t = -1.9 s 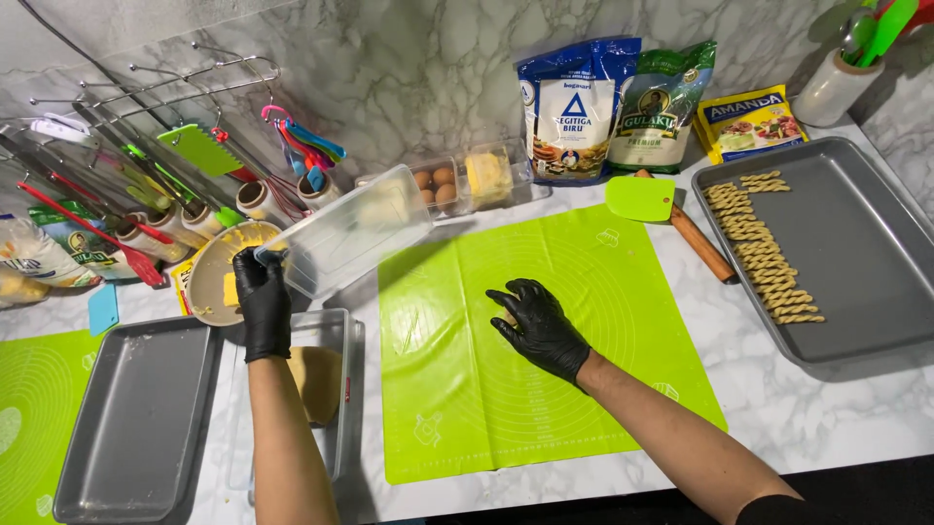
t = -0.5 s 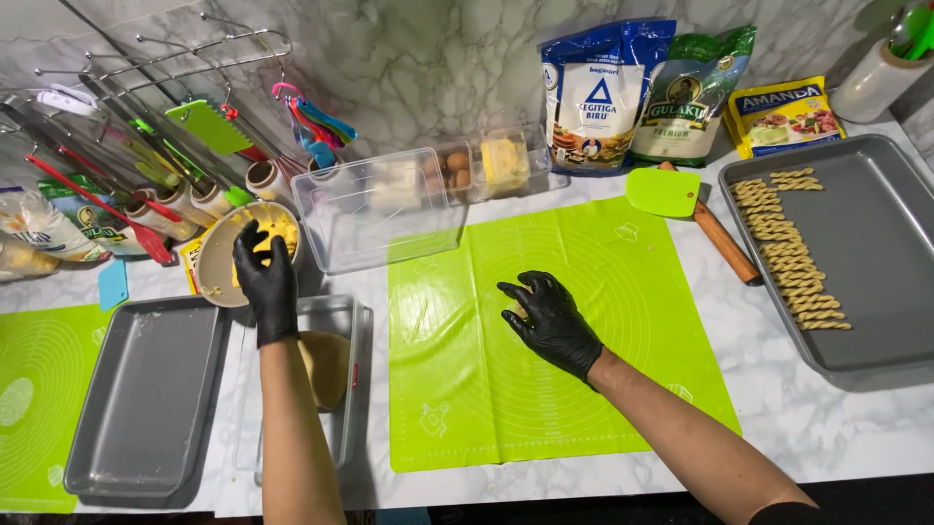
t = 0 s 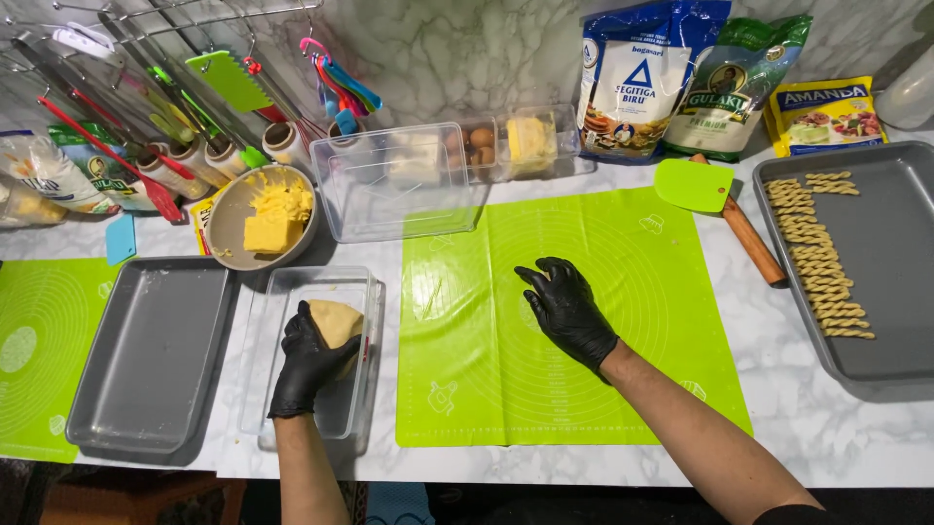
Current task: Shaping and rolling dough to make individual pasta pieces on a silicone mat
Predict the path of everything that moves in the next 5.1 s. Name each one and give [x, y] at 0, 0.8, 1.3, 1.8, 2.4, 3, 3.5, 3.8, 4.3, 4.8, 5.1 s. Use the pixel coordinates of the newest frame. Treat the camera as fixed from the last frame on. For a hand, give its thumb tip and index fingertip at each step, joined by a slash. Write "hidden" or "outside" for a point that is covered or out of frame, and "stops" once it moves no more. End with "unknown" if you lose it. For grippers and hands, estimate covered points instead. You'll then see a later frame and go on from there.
large lump of dough: [333, 330] [317, 333] [277, 328] [514, 306] [542, 300] [546, 304] [544, 307] [540, 315] [536, 318] [539, 325] [540, 314]
left hand: [364, 333]/[299, 302] [351, 342]/[295, 308] [291, 331]/[275, 328] [522, 335]/[507, 263] [542, 330]/[530, 273] [549, 336]/[536, 274] [551, 320]/[529, 260] [544, 346]/[533, 269] [537, 358]/[535, 276] [528, 342]/[533, 289] [526, 328]/[528, 282]
right hand: [530, 290]/[518, 271] [528, 291]/[517, 271] [528, 296]/[519, 268] [544, 273]/[534, 248] [521, 303]/[522, 258] [565, 294]/[549, 273] [545, 327]/[550, 285] [556, 334]/[556, 300] [534, 347]/[548, 294] [550, 354]/[555, 312] [563, 327]/[553, 294]

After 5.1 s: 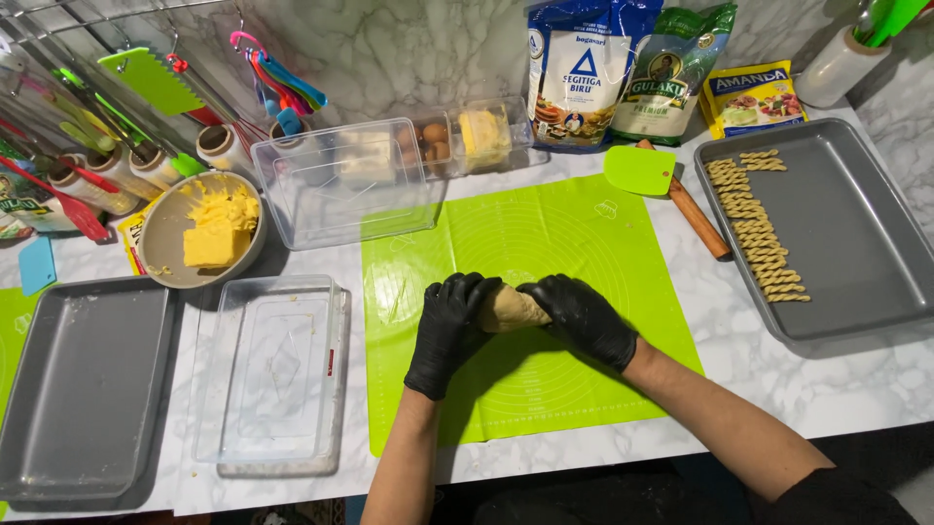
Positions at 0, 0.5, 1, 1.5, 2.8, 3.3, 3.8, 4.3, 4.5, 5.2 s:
large lump of dough: [511, 308] [513, 304] [524, 309] [528, 306] [463, 301] [462, 304] [497, 295] [468, 276] [436, 275] [293, 348]
green rounded dough scraper: [639, 171] [639, 171] [639, 171] [630, 168] [525, 279] [521, 293] [531, 316] [609, 195] stops
left hand: [498, 322]/[496, 276] [515, 284]/[492, 277] [505, 289]/[502, 289] [524, 325]/[524, 290] [520, 295]/[505, 285] [517, 311]/[511, 294] [516, 310]/[513, 271] [491, 291]/[464, 268] [456, 269]/[431, 258] [309, 339]/[268, 339]
right hand: [534, 319]/[522, 286] [509, 290]/[506, 273] [525, 334]/[525, 297] [614, 182]/[644, 136] [525, 260]/[534, 233] [523, 274]/[524, 243] [548, 329]/[538, 293] [621, 206]/[646, 169] [545, 272]/[562, 226] [500, 333]/[500, 304]

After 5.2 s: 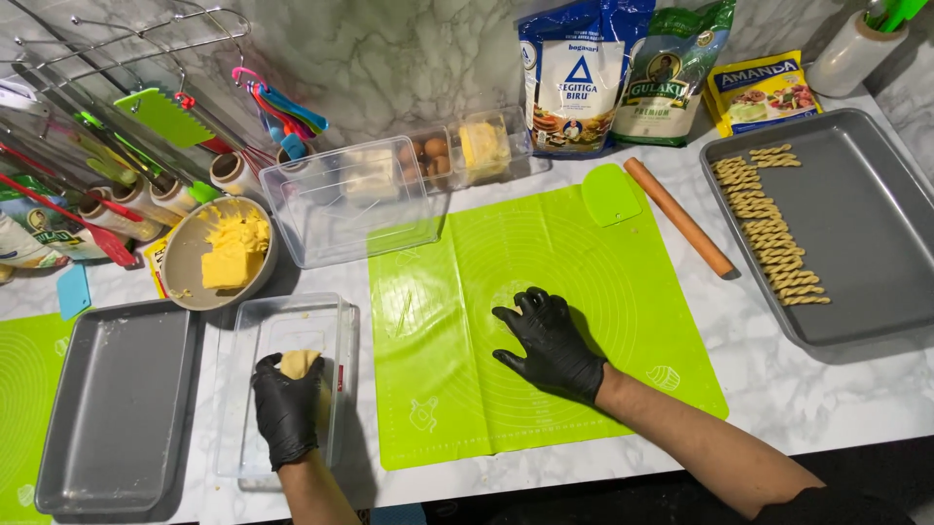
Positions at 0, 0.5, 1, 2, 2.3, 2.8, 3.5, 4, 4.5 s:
clear plastic lid: [347, 201] [347, 201] [330, 201] [275, 392] [272, 390] stops
large lump of dough: [298, 367] [293, 391] stops
small ball of dough: [525, 314] [507, 307] [517, 308] [504, 310] stops
left hand: [317, 356]/[279, 357] [391, 251]/[376, 235] [415, 196]/[419, 183] [272, 492]/[279, 424] [282, 469]/[281, 416] [290, 479]/[287, 419] [295, 338]/[253, 330] [336, 310]/[297, 287] [340, 314]/[319, 280]
right hand: [502, 344]/[500, 316] [485, 301]/[507, 311] stops

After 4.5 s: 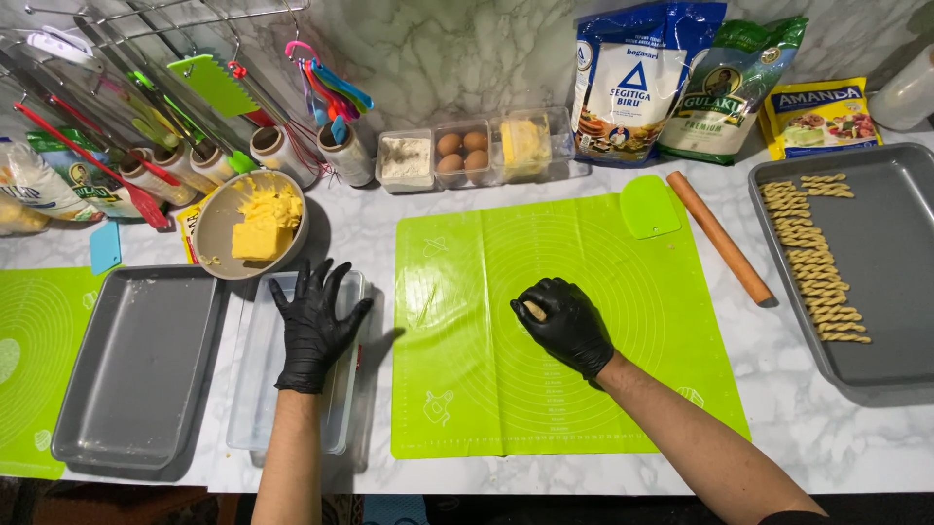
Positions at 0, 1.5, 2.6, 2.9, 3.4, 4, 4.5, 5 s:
small ball of dough: [537, 311] hidden [539, 307] [541, 322] [530, 291] [533, 321] [523, 317] [536, 311]
left hand: [364, 298]/[346, 262] [338, 271]/[271, 275] [539, 302]/[536, 306] [520, 314]/[535, 313] [535, 299]/[532, 283] [519, 295]/[535, 303] [497, 292]/[499, 258] [522, 319]/[514, 263]
right hand: [517, 299]/[524, 306] [513, 329]/[528, 322] [539, 295]/[532, 277] [554, 295]/[543, 305] [547, 294]/[545, 274] [529, 312]/[527, 286] [522, 314]/[526, 282] [523, 324]/[532, 328]

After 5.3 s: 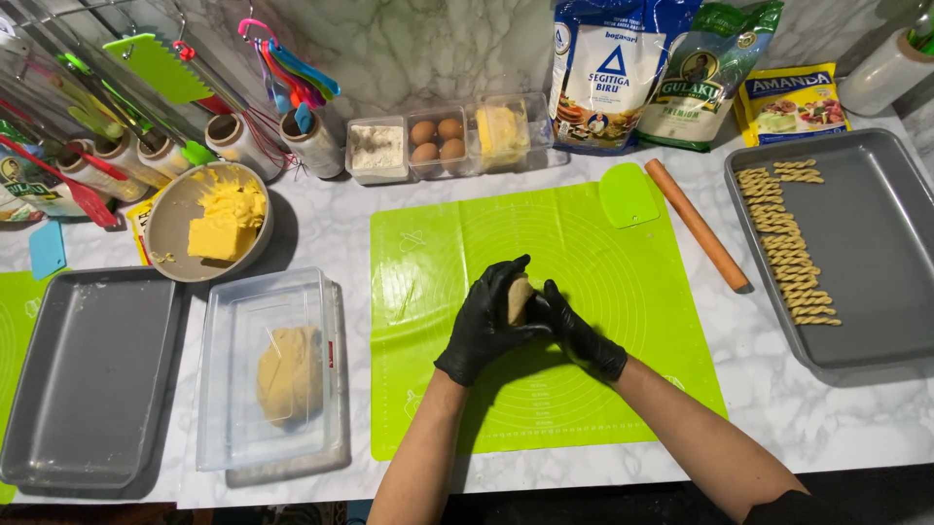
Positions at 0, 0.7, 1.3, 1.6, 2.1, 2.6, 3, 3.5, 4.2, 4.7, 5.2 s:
small ball of dough: [520, 300] [502, 291] [518, 303] [509, 303] [480, 294] [505, 297] [527, 292] [533, 298] [488, 291] [512, 290] [509, 293]
left hand: [548, 335]/[525, 260] [501, 291]/[495, 260] [545, 323]/[511, 256] [542, 331]/[522, 270] [511, 284]/[488, 269] [491, 276]/[507, 256] [516, 290]/[513, 260] [554, 323]/[524, 263] [507, 293]/[485, 265] [533, 288]/[511, 251] [518, 280]/[500, 247]
right hand: [519, 312]/[523, 277] [500, 342]/[510, 268] [524, 325]/[526, 287] [511, 336]/[514, 287] [508, 336]/[510, 289] [523, 314]/[523, 290] [518, 304]/[525, 271] [531, 326]/[551, 270] [547, 289]/[537, 248] [512, 333]/[518, 264] [521, 308]/[524, 257]

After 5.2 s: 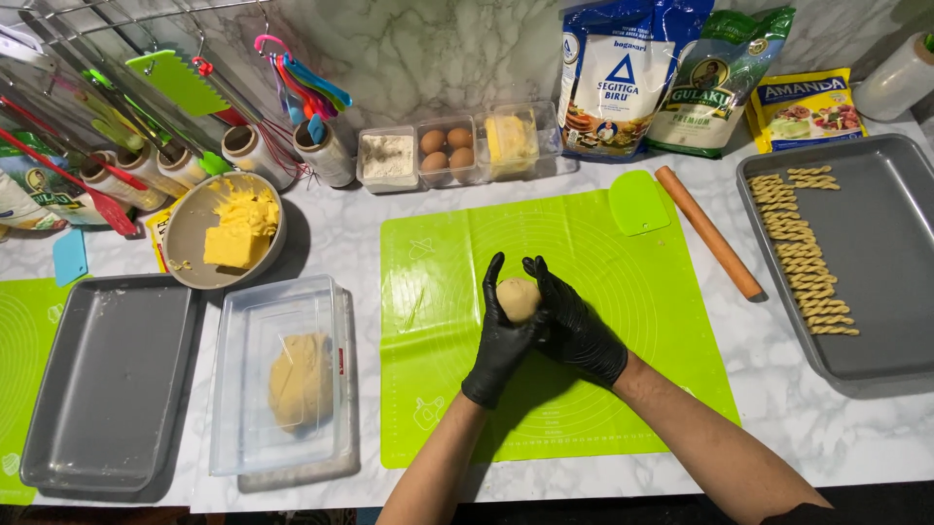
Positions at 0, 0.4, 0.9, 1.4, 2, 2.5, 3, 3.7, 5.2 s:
small ball of dough: [517, 299] [525, 299] hidden hidden [528, 294] [496, 329] hidden hidden hidden
left hand: [525, 286]/[508, 253] [546, 306]/[519, 271] [568, 329]/[562, 291] [555, 291]/[544, 252] [548, 295]/[551, 276] [519, 330]/[513, 301] [493, 300]/[483, 271] [489, 269]/[470, 240] [550, 307]/[547, 269]
right hand: [528, 314]/[531, 263] [527, 316]/[529, 275] [574, 282]/[552, 261] [618, 230]/[584, 222] [610, 233]/[579, 229] [603, 235]/[574, 233] [595, 237]/[569, 236] [590, 240]/[566, 239] [588, 240]/[563, 242]

